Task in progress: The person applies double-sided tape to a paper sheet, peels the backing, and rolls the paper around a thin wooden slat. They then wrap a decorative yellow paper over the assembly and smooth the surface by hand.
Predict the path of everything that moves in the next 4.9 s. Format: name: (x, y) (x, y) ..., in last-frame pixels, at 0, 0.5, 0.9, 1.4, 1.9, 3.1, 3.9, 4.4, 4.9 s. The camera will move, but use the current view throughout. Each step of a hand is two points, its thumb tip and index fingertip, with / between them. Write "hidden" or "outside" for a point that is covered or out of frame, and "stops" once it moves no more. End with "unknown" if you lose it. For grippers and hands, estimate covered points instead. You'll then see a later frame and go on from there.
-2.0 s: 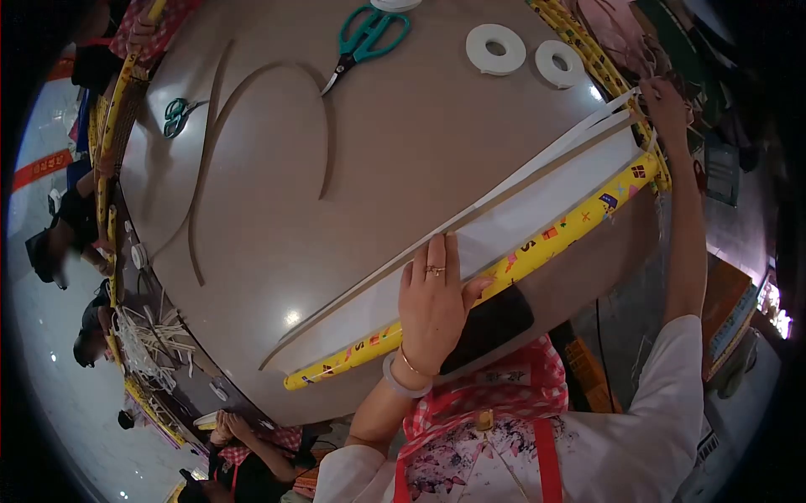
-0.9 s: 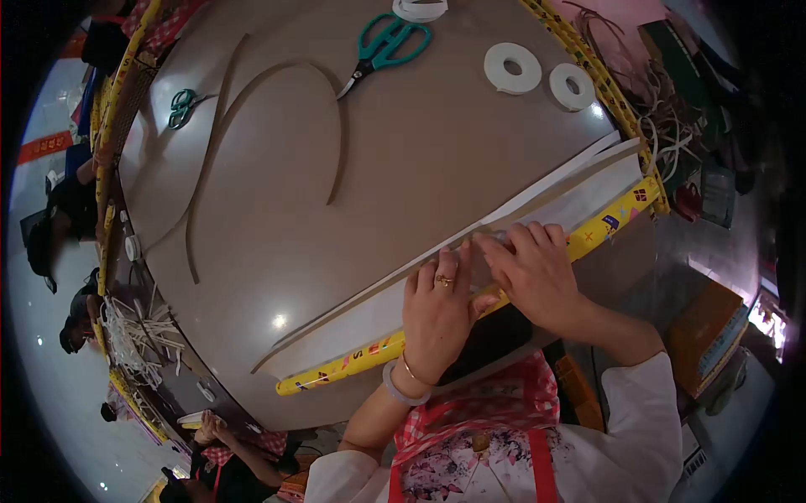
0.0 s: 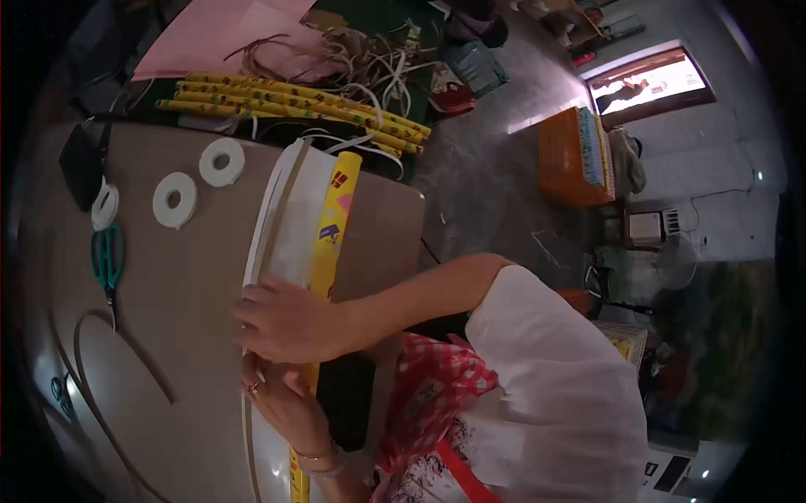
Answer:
yellow patterned paper sheet, partly rolled: (315, 296) (310, 346) (285, 357) (285, 353) (292, 341) (293, 327) (299, 319) (303, 298) (305, 298)
thin wooden slat: (248, 327) (248, 348) (240, 349) (244, 345) (249, 330) (246, 318) (251, 314) (252, 300) (249, 298)
white tape backing strip: (262, 226) (265, 221) (245, 305) (257, 272) (268, 245) (266, 249) (271, 229) (283, 198) (308, 135)
left hand: (296, 368)/(265, 344) (298, 361)/(261, 346) (307, 356)/(249, 346) (310, 352)/(248, 340) (306, 342)/(254, 327) (306, 313)/(253, 296) (309, 301)/(255, 281) (315, 294)/(259, 276) (312, 287)/(259, 261)
right hand: (263, 341)/(258, 332) (254, 324)/(258, 320) (251, 285)/(259, 282) (267, 232)/(271, 228) (277, 190)/(283, 187) (277, 176)/(280, 173) (286, 147)/(288, 146) (307, 113)/(309, 110) (333, 73)/(335, 73)

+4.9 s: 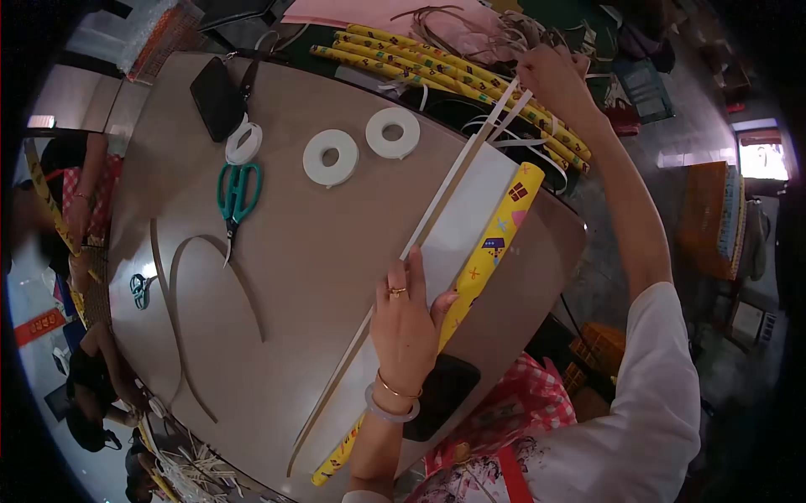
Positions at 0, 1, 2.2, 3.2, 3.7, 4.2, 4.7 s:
yellow patterned paper sheet, partly rolled: (447, 302) (449, 294) (447, 307) (443, 311) (440, 312) (424, 334) (391, 408)
thin wooden slat: (390, 283) (389, 286) (384, 295) (380, 300) (377, 310) (366, 328) (333, 394)
white tape backing strip: (485, 126) (607, 82) hidden hidden hidden hidden hidden
left hand: (457, 293)/(412, 250) (457, 286)/(418, 245) (449, 285)/(419, 247) (450, 290)/(415, 251) (450, 289)/(418, 248) (434, 282)/(411, 248) (365, 374)/(351, 351)
right hand: (523, 69)/(524, 70) (638, 58)/(641, 60) (484, 141)/(492, 136) (480, 138)/(486, 131) (490, 176)/(486, 165) (552, 95)/(551, 90) (523, 322)/(518, 312)

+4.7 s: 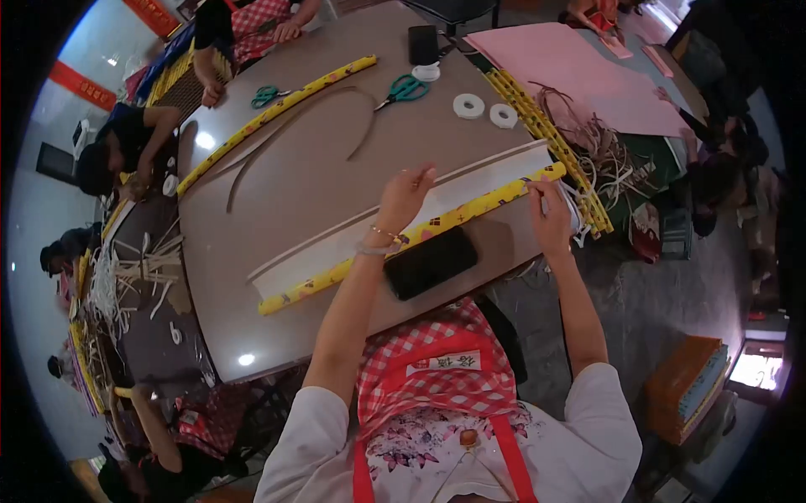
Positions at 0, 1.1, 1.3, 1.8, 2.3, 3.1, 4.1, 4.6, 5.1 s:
yellow patterned paper sheet, partly rolled: (416, 231) (372, 245) (387, 241) (397, 245) (414, 231) (389, 242) (415, 230) (402, 242) (403, 254)
thin wooden slat: (378, 210) (348, 222) (367, 215) (399, 204) (399, 204) (381, 208) (427, 187) (417, 209) (409, 221)
left hand: (433, 180)/(429, 172) (277, 259)/(276, 263) (263, 266)/(266, 276) (249, 294)/(245, 290) (336, 294)/(322, 269) (299, 301)/(292, 286) (289, 302)/(285, 285) (331, 300)/(314, 290) (341, 258)/(358, 259)
right hand: (532, 190)/(531, 185) (356, 223)/(363, 219) (355, 224)/(363, 220) (392, 234)/(395, 231) (585, 165)/(583, 166) (530, 187)/(532, 194) (525, 189)/(519, 200) (537, 187)/(529, 198) (554, 228)/(543, 235)

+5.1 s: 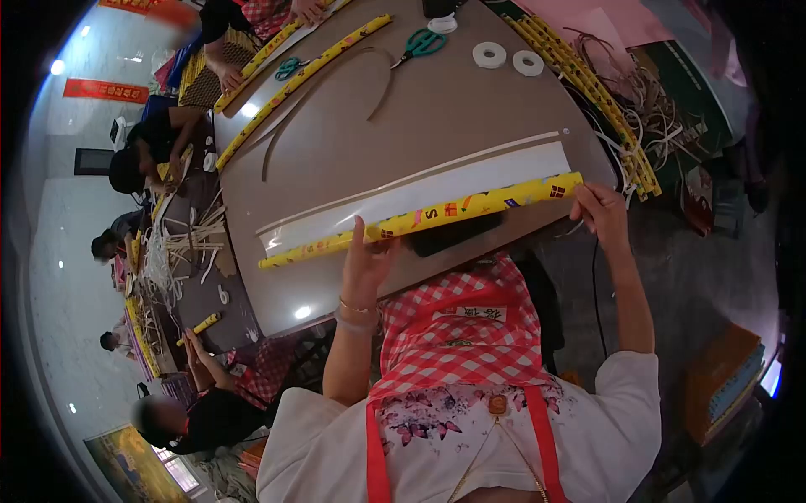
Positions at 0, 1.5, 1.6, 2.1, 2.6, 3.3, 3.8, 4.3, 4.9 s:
yellow patterned paper sheet, partly rolled: (422, 211) (394, 268) (381, 257) (364, 238) (410, 259) (407, 284) (395, 304) (397, 298) (392, 250)
thin wooden slat: (403, 181) (380, 217) (352, 210) (330, 193) (397, 210) (403, 238) hidden hidden (372, 218)
black smartphone: (453, 231) (453, 231) (453, 231) (499, 183) (542, 157) stops
left hand: (357, 218)/(377, 218) (344, 304)/(333, 290) (329, 300)/(316, 288) (319, 274)/(306, 266) (349, 287)/(332, 275) (327, 286)/(335, 287) (315, 293)/(327, 282) (315, 285)/(335, 273) (345, 278)/(334, 273)
right hand: (580, 186)/(569, 193) (542, 248)/(531, 257) (533, 236)/(535, 223) (526, 202)/(517, 156) (530, 253)/(514, 262) (505, 288)/(497, 297) (497, 304)/(483, 306) (501, 299)/(488, 298) (530, 233)/(524, 230)

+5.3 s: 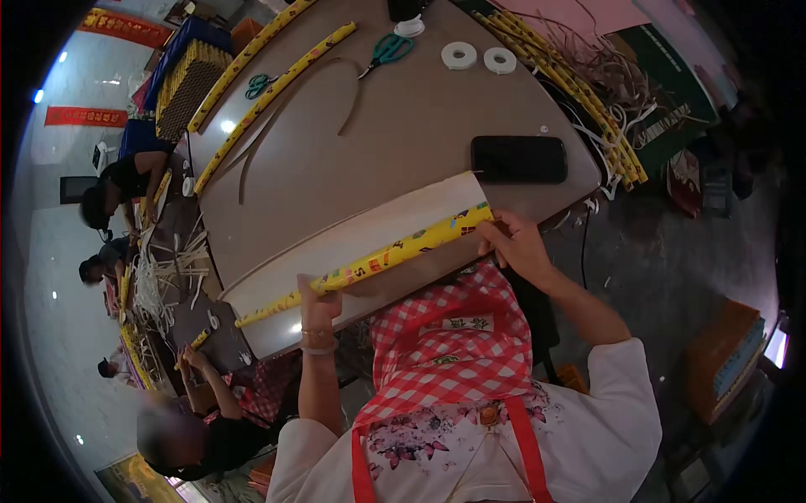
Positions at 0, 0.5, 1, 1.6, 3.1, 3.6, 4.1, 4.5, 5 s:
yellow patterned paper sheet, partly rolled: (378, 251) (360, 253) (326, 263) (329, 269) (404, 239) (404, 238) (400, 238) stops
thin wooden slat: (350, 218) (335, 215) (305, 233) (305, 235) (386, 194) stops
left hand: (295, 272)/(316, 270) (304, 270)/(321, 266) (309, 266)/(323, 267) (304, 270)/(304, 262) (327, 293)/(323, 256) (326, 288)/(317, 259) stops
right hand: (479, 231)/(474, 225) (474, 203)/(471, 209) (474, 180)/(474, 188) (486, 198)/(485, 202) (483, 217)/(480, 227) (482, 216)/(480, 227) (481, 211)/(482, 229) stops

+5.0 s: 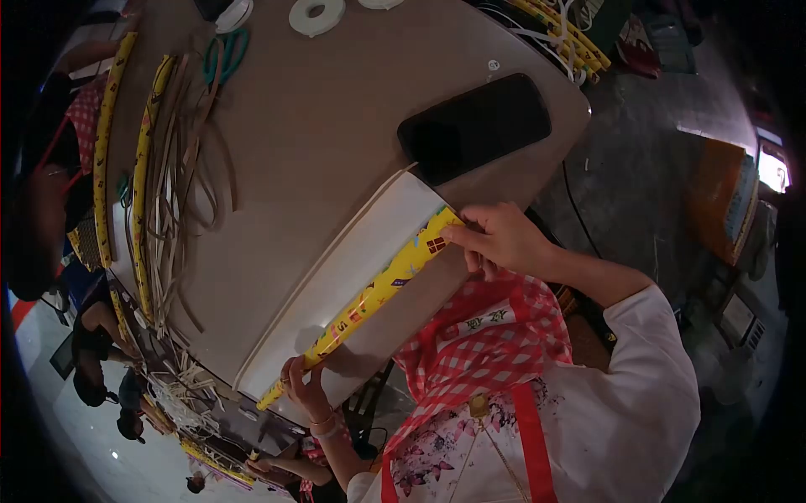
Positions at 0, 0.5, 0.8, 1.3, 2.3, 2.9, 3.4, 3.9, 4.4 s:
yellow patterned paper sheet, partly rolled: (363, 294) (366, 300) (365, 298) (367, 298) (366, 298) (364, 298) (360, 299) (353, 302) (321, 339)
thin wooden slat: (319, 258) (327, 270) (326, 267) (331, 266) (329, 265) (328, 266) (325, 266) (320, 273) (289, 315)
right hand: (449, 232)/(462, 249) (443, 232)/(460, 250) (440, 227)/(454, 247) (451, 235)/(455, 242) (450, 234)/(462, 245) (447, 232)/(461, 245) (442, 229)/(454, 243) (433, 222)/(450, 240) (431, 220)/(454, 233)

